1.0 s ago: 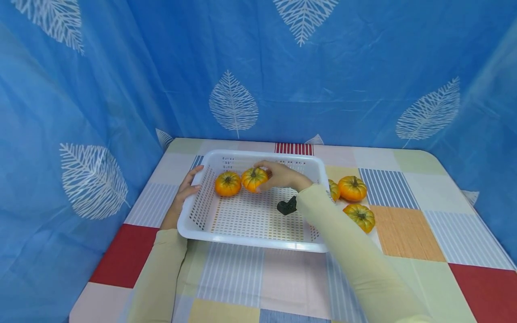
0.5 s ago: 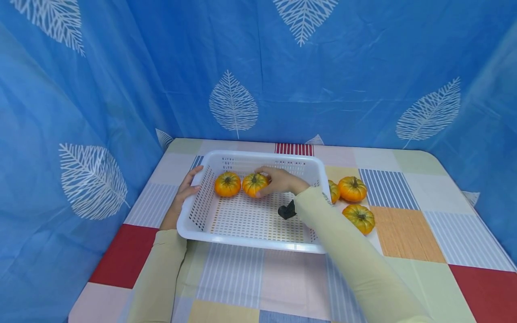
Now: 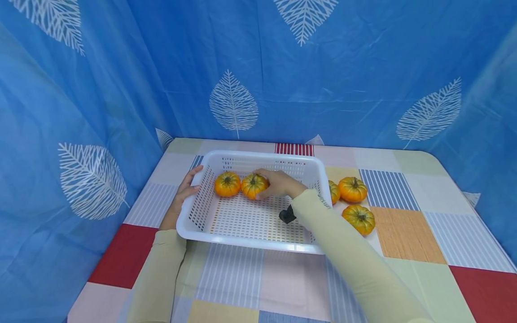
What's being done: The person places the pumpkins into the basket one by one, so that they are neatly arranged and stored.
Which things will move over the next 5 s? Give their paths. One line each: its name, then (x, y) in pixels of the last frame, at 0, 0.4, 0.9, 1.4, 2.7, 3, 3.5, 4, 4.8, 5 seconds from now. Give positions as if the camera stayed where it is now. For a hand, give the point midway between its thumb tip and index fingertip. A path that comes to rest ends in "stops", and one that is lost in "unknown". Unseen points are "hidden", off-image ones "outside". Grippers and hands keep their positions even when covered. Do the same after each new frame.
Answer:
right hand: (256, 185) (256, 185) (261, 182) (262, 177) (272, 153) (274, 157) (288, 163) (305, 166) (330, 179) (334, 181)

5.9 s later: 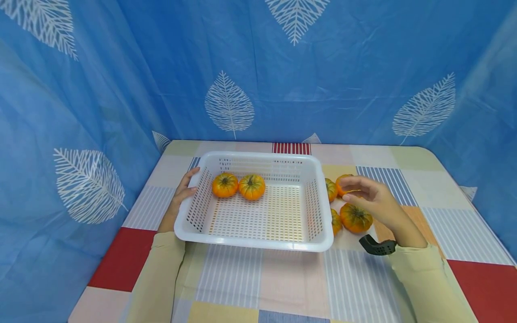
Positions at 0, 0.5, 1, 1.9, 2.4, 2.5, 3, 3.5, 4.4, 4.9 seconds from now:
right hand: (344, 190) (352, 193) (359, 199) (363, 211) (361, 214) (361, 215) (359, 216) (359, 217) (359, 216) (363, 214)

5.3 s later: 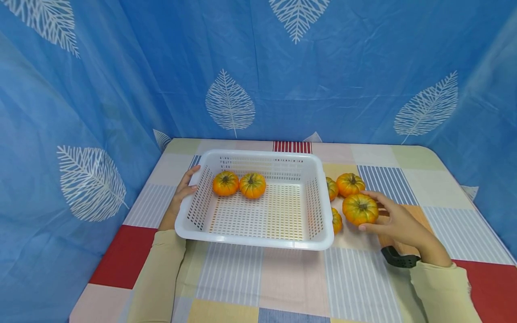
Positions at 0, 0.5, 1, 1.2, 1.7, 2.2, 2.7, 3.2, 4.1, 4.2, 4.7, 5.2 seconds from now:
small orange pumpkin: (360, 209) (360, 205) (357, 201) (354, 198) (344, 192) (332, 186) (319, 179) (304, 178) (286, 175) (284, 174) (279, 174) (276, 179)
right hand: (364, 210) (364, 206) (361, 201) (359, 199) (347, 192) (334, 184) (322, 178) (307, 177) (288, 173) (287, 173) (282, 174) (279, 179)

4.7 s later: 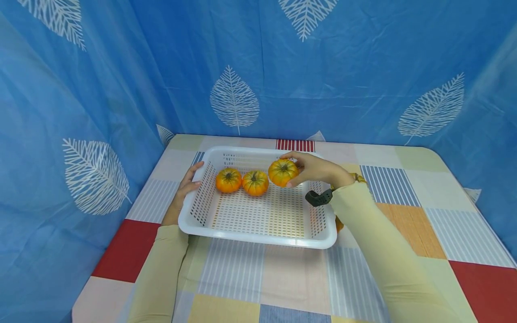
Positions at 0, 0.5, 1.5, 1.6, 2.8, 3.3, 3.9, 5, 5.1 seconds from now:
small orange pumpkin: (283, 172) (280, 177) (282, 184) stops
right hand: (286, 173) (282, 178) (284, 184) (284, 184) (287, 176) (291, 175) (301, 174) (352, 171) (353, 173)

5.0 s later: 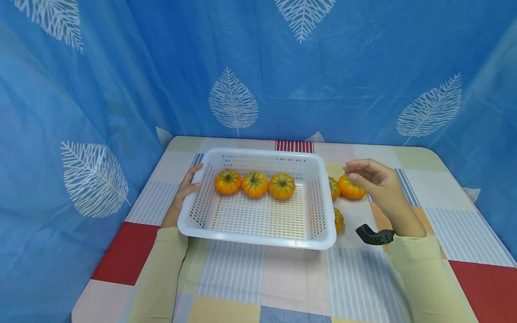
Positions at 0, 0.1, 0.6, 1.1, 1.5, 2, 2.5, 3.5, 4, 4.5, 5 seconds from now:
small orange pumpkin: (351, 187) (351, 187) (351, 187) (351, 187) (351, 187) (351, 187) (355, 186) (357, 187) (358, 186) (361, 185) (365, 182)
right hand: (351, 171) (352, 173) (358, 177) (366, 179) (368, 182) (369, 186) (364, 187) (361, 186) (363, 187) (366, 185) (370, 182)

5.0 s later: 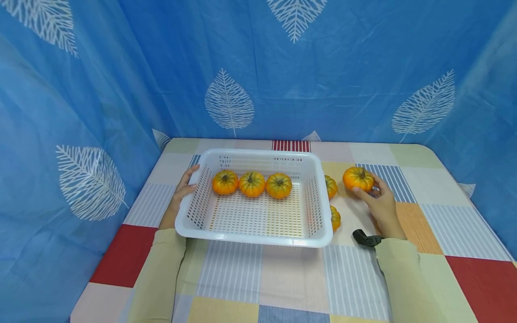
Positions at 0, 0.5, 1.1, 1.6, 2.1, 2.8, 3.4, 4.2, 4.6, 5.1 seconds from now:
small orange pumpkin: (358, 179) (356, 175) (350, 171) (342, 173) (329, 173) (309, 172) (289, 172) (268, 179) (257, 184) (249, 185)
right hand: (366, 180) (364, 175) (359, 171) (351, 173) (338, 173) (317, 171) (297, 170) (274, 177) (263, 181) (252, 183)

